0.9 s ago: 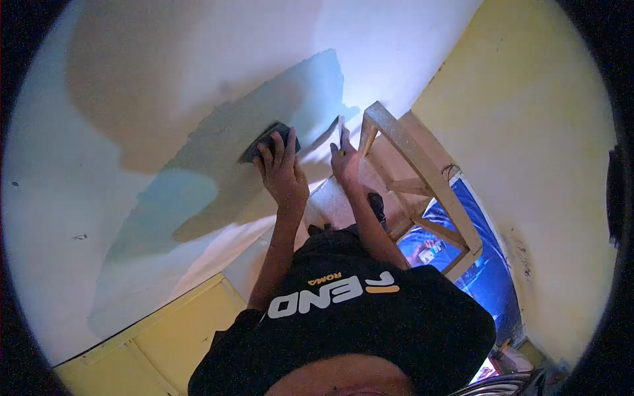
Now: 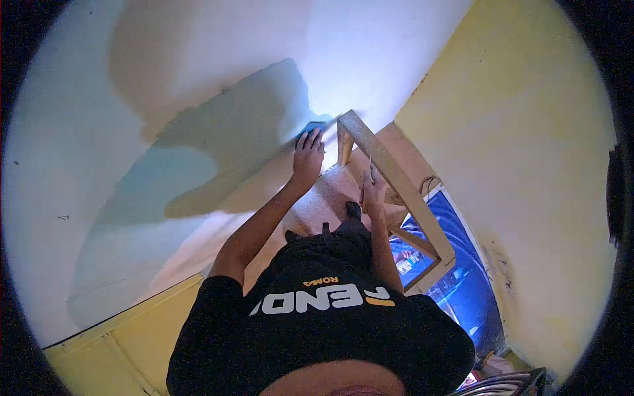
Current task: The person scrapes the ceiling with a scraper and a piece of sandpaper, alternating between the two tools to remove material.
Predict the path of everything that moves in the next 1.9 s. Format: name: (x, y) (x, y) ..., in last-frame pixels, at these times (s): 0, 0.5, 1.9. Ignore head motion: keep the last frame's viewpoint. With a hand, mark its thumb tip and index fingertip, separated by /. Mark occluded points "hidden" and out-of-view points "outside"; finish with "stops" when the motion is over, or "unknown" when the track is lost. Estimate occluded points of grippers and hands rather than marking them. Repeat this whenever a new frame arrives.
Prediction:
dark sandpaper sheet: (311, 133) (298, 158) (288, 90)
left hand: (321, 151)/(322, 142) (315, 164)/(314, 161) (296, 118)/(301, 84)
right hand: (365, 172)/(366, 166) (379, 167)/(374, 166) (364, 160)/(359, 163)

